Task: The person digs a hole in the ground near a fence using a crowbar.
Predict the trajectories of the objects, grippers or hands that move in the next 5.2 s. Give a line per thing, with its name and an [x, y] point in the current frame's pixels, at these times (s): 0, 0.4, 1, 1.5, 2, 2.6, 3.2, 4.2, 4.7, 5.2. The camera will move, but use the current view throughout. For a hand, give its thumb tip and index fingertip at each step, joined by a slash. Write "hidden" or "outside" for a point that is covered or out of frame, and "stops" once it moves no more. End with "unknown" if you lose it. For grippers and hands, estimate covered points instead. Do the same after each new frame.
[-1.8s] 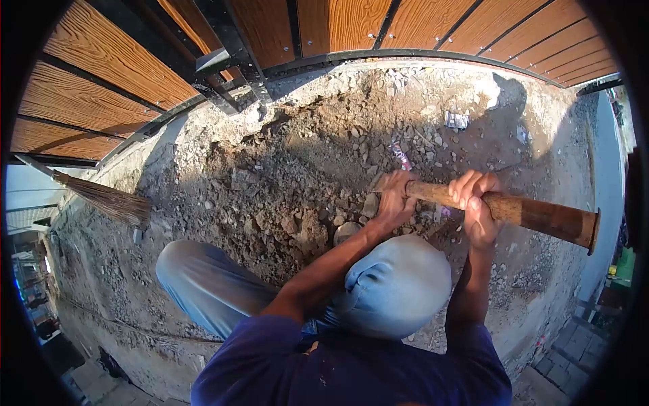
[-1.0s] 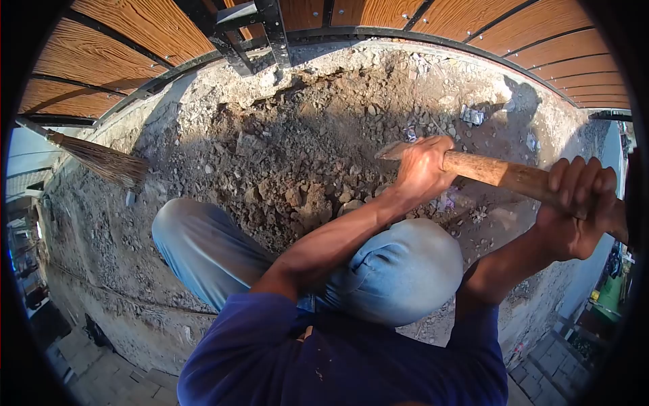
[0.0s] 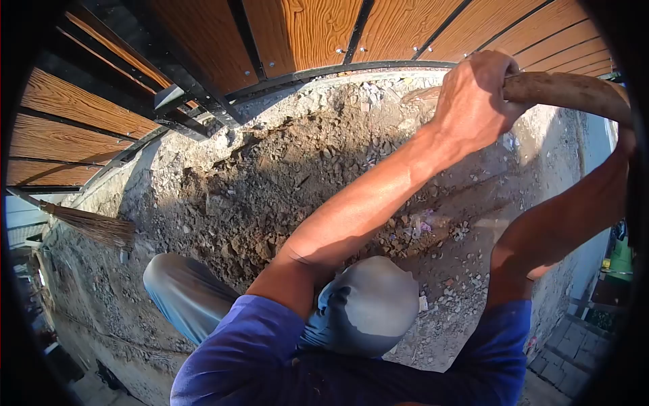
rusty metal crowbar: [417, 204] [445, 180] [563, 143] [447, 224] [431, 150] [464, 179] [443, 217] [428, 165] [430, 235] [134, 168]

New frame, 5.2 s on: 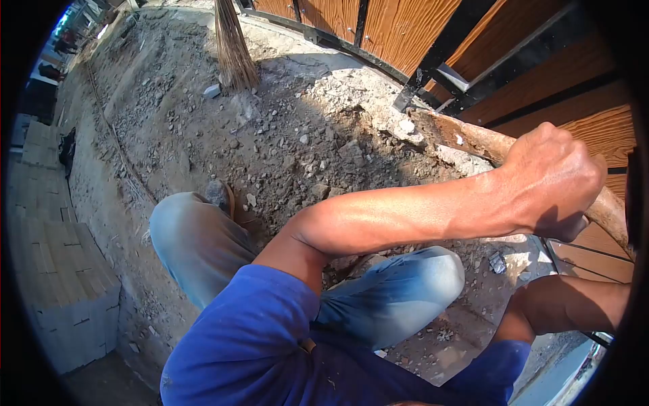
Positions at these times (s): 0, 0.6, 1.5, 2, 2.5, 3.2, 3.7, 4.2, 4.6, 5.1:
rusty metal crowbar: [527, 160] [378, 74] [333, 62] [297, 40] [300, 46] [297, 63] [299, 163] [363, 24] [352, 123] [356, 143]
stick broom with long handle: [231, 36] outside [70, 173] [67, 223] [82, 375] hidden hidden hidden hidden [79, 310]
left hand: [555, 199]/[559, 177] outside [69, 154]/[68, 162] [54, 206]/[57, 213] unknown

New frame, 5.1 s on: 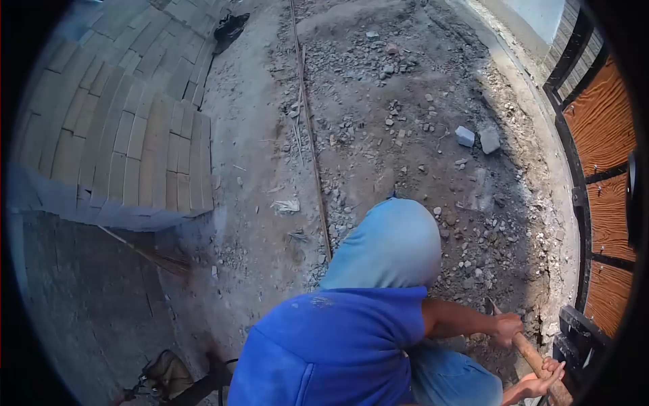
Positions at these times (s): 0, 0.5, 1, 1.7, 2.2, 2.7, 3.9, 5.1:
rusty metal crowbar: [529, 353] [547, 348] [537, 374] [577, 331] [547, 395] [555, 355] [547, 368] [521, 403]
left hand: [506, 342]/[509, 337] [512, 339]/[512, 333] [521, 355]/[521, 346] [565, 307]/[566, 299] [532, 376]/[539, 368] [547, 331]/[551, 321] [539, 337]/[541, 334] [518, 373]/[520, 362]
right hand: [563, 363]/[556, 365] [563, 363]/[556, 362] [566, 377]/[554, 384] [593, 336]/[585, 342] unknown

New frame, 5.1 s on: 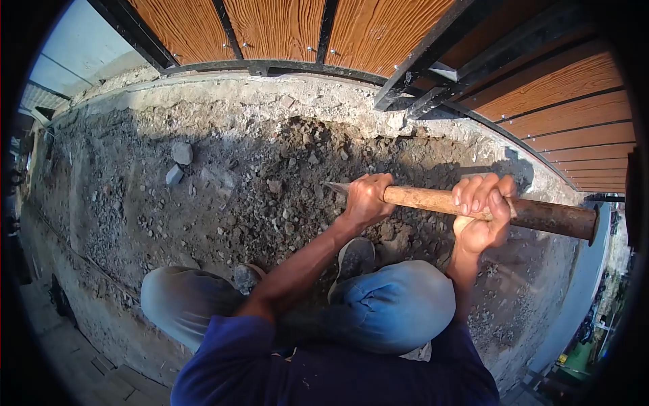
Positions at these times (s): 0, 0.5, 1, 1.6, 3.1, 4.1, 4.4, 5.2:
rusty metal crowbar: [441, 201] [410, 199] [416, 179] [407, 156] [378, 169] [369, 131] [321, 185] [244, 201]
grey concrete chunk: [182, 153] [182, 153] [182, 153] [182, 153] [182, 153] [181, 153] [186, 161] [201, 205]
left hand: [406, 191]/[390, 188] [401, 177]/[385, 174] [400, 167]/[387, 166] [401, 138]/[382, 141] [361, 152]/[345, 158] [195, 157]/[175, 145] [195, 170]/[185, 152] [273, 199]/[277, 160]
right hand: [499, 199]/[496, 206] [417, 212]/[427, 215] [443, 184]/[448, 191] [426, 166]/[438, 166] [387, 174]/[394, 171] [426, 108]/[416, 109] [348, 196]/[348, 186] [240, 207]/[247, 208]

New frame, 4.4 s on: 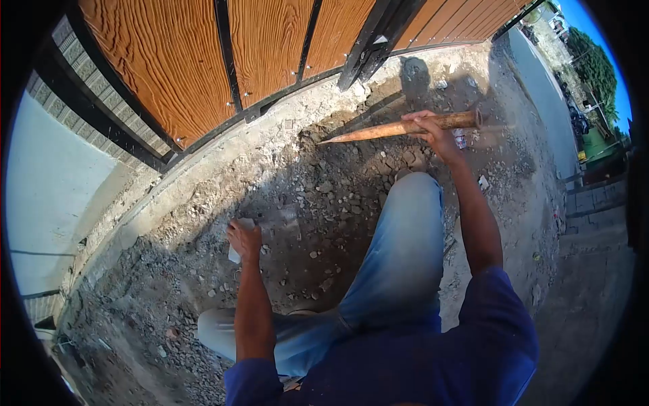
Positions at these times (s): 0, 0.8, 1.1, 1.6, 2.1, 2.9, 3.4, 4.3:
rusty metal crowbar: [398, 128] [381, 158] [458, 95] [409, 128] [432, 125] [474, 122] [402, 145] [375, 79]
grey concrete chunk: [244, 227] [286, 249] [301, 256] stops
left hand: [257, 228]/[236, 222] [365, 168]/[351, 143] [445, 97]/[434, 93] [392, 131]/[385, 132] unknown
right hand: [418, 118]/[409, 118] [383, 162]/[385, 161] [546, 59]/[535, 71] [422, 112]/[430, 121] unknown

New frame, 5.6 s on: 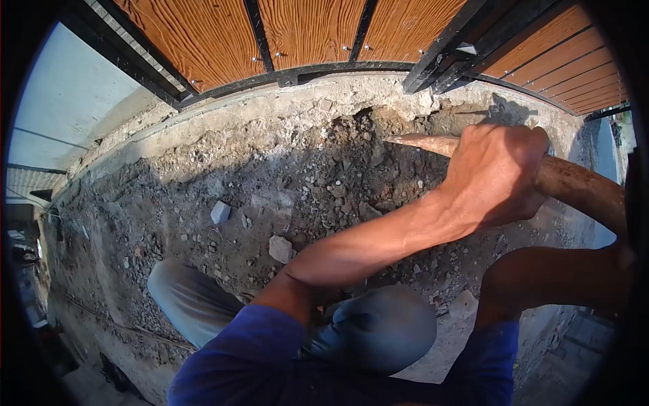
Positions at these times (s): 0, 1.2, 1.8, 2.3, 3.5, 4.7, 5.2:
rusty metal crowbar: [517, 165] [373, 85] [354, 226] hidden [240, 27] hidden [381, 167]
left hand: [524, 176]/[514, 162] [373, 103]/[362, 101] [337, 222]/[331, 215] unknown

